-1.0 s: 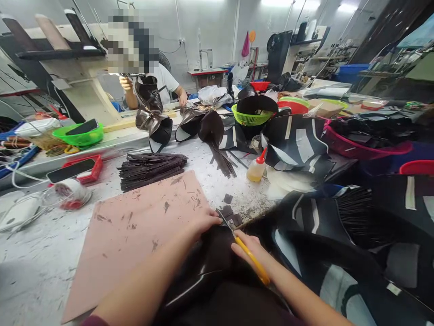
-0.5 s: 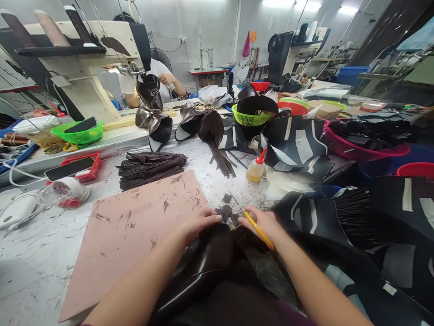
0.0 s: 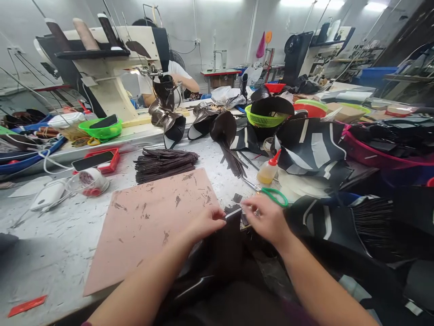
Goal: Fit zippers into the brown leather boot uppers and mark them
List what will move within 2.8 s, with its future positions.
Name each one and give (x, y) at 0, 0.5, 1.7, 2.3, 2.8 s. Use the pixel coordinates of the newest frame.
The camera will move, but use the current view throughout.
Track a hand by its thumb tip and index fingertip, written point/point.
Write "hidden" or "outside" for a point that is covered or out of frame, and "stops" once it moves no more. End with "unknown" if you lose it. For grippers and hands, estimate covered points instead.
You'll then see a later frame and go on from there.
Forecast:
brown leather boot upper: (217, 254) (215, 267) (134, 267) (135, 205) (160, 215)
left hand: (226, 224)/(226, 222) (222, 231)/(227, 232) unknown
right hand: (245, 204)/(241, 203) (230, 224)/(227, 230) (166, 225)/(188, 233) (177, 222)/(176, 221) (150, 264)/(149, 268)

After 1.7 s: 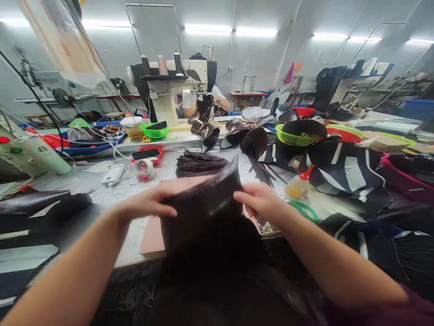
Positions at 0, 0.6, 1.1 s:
brown leather boot upper: (205, 217) (196, 182) (203, 198)
right hand: (231, 193)/(245, 203) (225, 202)/(221, 202) (199, 230)/(199, 232)

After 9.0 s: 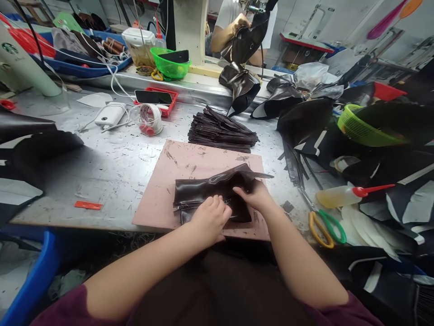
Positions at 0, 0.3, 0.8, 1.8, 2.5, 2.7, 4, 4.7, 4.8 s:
left hand: (224, 239)/(226, 207) (236, 240)/(233, 204) (239, 239)/(236, 203) (233, 223)/(231, 202) (199, 226)/(205, 214) (197, 230)/(203, 219) stops

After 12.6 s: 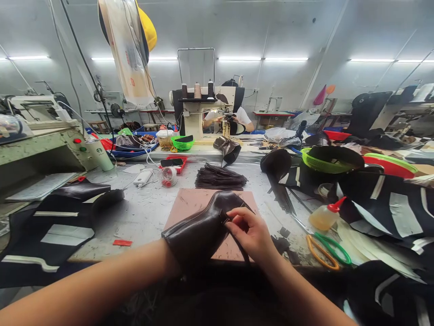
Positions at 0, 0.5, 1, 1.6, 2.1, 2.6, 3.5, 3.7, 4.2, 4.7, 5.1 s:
brown leather boot upper: (203, 231) (220, 246) (220, 238) (246, 170) (231, 182) (255, 148) (254, 153) stops
dark brown zipper: hidden hidden hidden hidden hidden hidden hidden hidden (231, 215) (220, 239) (226, 242)
right hand: (228, 223)/(225, 212) (222, 201)/(227, 204) (249, 203)/(236, 193) (247, 148)/(251, 139) (253, 164)/(251, 155) (254, 142)/(257, 131) (219, 183)/(218, 182) (220, 185)/(218, 186) (229, 220)/(226, 222) (229, 242)/(225, 246) (231, 255)/(222, 242)

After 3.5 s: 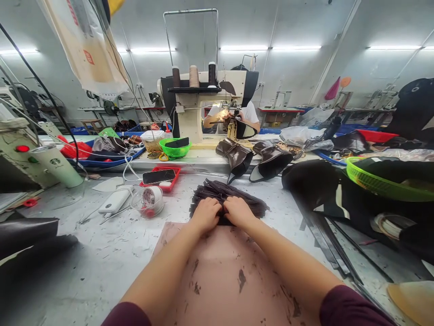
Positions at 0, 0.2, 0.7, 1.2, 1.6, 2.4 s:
brown leather boot upper: (24, 263) (24, 263) (24, 263) (24, 263) (24, 263) outside
left hand: (216, 216)/(220, 212) (216, 219)/(220, 212) (223, 219)/(220, 209) outside outside outside
right hand: (226, 214)/(225, 212) (228, 219)/(226, 220) outside outside outside outside

